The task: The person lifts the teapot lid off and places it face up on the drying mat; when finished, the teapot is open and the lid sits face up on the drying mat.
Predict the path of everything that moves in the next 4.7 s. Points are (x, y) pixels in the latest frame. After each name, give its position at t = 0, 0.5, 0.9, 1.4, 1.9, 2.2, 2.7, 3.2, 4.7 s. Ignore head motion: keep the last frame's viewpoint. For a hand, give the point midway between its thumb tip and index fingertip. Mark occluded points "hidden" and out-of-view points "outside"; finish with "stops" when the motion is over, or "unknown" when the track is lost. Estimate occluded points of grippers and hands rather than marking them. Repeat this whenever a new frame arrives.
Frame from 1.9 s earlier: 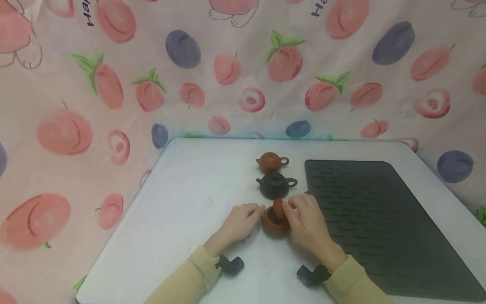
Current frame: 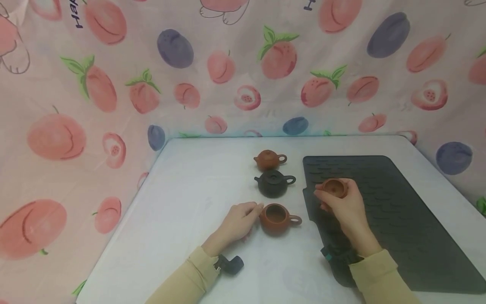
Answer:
brown clay teapot lid: (333, 188) (342, 186) (342, 186) (355, 187) (370, 187) (378, 187) (389, 188) (398, 192) (412, 202)
right hand: (324, 185) (333, 184) (336, 182) (349, 183) (366, 182) (374, 182) (385, 185) (394, 188) (413, 200)

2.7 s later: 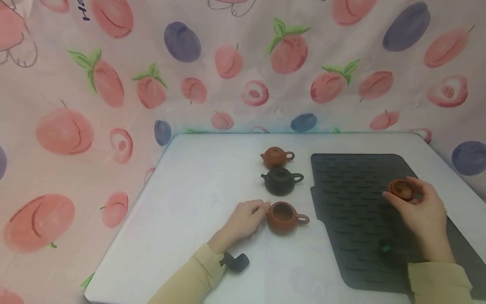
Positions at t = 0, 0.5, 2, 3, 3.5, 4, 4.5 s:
brown clay teapot lid: (402, 189) (412, 193) (426, 204) (428, 203) stops
right hand: (397, 185) (407, 189) (427, 202) (430, 199) (431, 199) (431, 199) (434, 197)

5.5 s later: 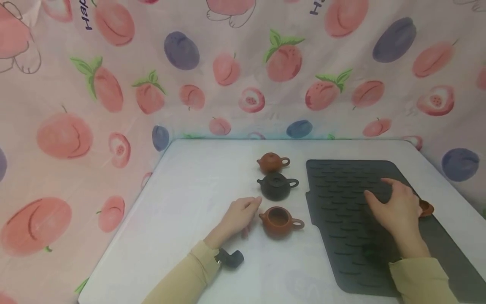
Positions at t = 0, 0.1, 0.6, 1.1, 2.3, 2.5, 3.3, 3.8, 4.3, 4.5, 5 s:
black teapot lid: (275, 180) (275, 180) (275, 180) (275, 180) (275, 180) (275, 180) (276, 178) (282, 175) (289, 173) (292, 172) (295, 173)
left hand: (259, 207) (259, 204) (259, 186) stops
right hand: (376, 185) (364, 182) (301, 171) (279, 175) (278, 178) (278, 179) (280, 176) (287, 171) (294, 170) (297, 170) (299, 170)

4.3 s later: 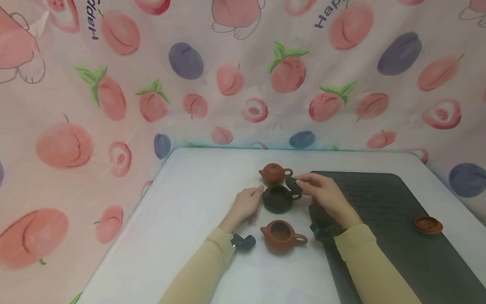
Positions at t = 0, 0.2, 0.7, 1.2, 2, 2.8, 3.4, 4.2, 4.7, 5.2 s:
black teapot lid: (292, 184) (295, 184) (298, 184) (306, 178) (313, 174) (318, 177) (320, 178) (340, 193) (360, 196) (378, 202)
right hand: (297, 181) (300, 181) (302, 181) (307, 177) (316, 171) (310, 178) (315, 178) (335, 189) (357, 192) (374, 199)

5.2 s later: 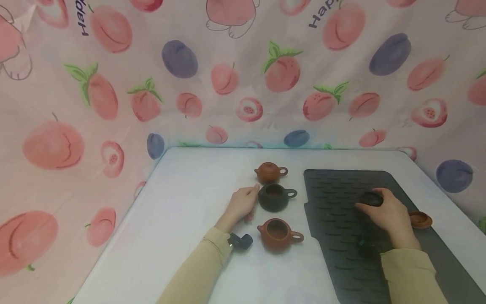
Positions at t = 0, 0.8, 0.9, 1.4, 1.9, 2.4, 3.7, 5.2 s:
right hand: (368, 196) (376, 204) (376, 204) (374, 203) (374, 203) (374, 203) (377, 194) (354, 190)

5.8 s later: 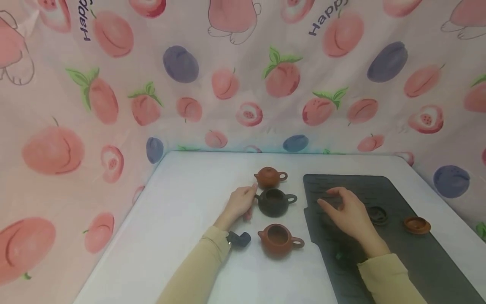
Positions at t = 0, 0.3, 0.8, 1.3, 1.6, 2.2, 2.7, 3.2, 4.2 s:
left hand: (257, 193) (256, 188) (255, 178) stops
right hand: (325, 196) (309, 195) (284, 172) (268, 170) stops

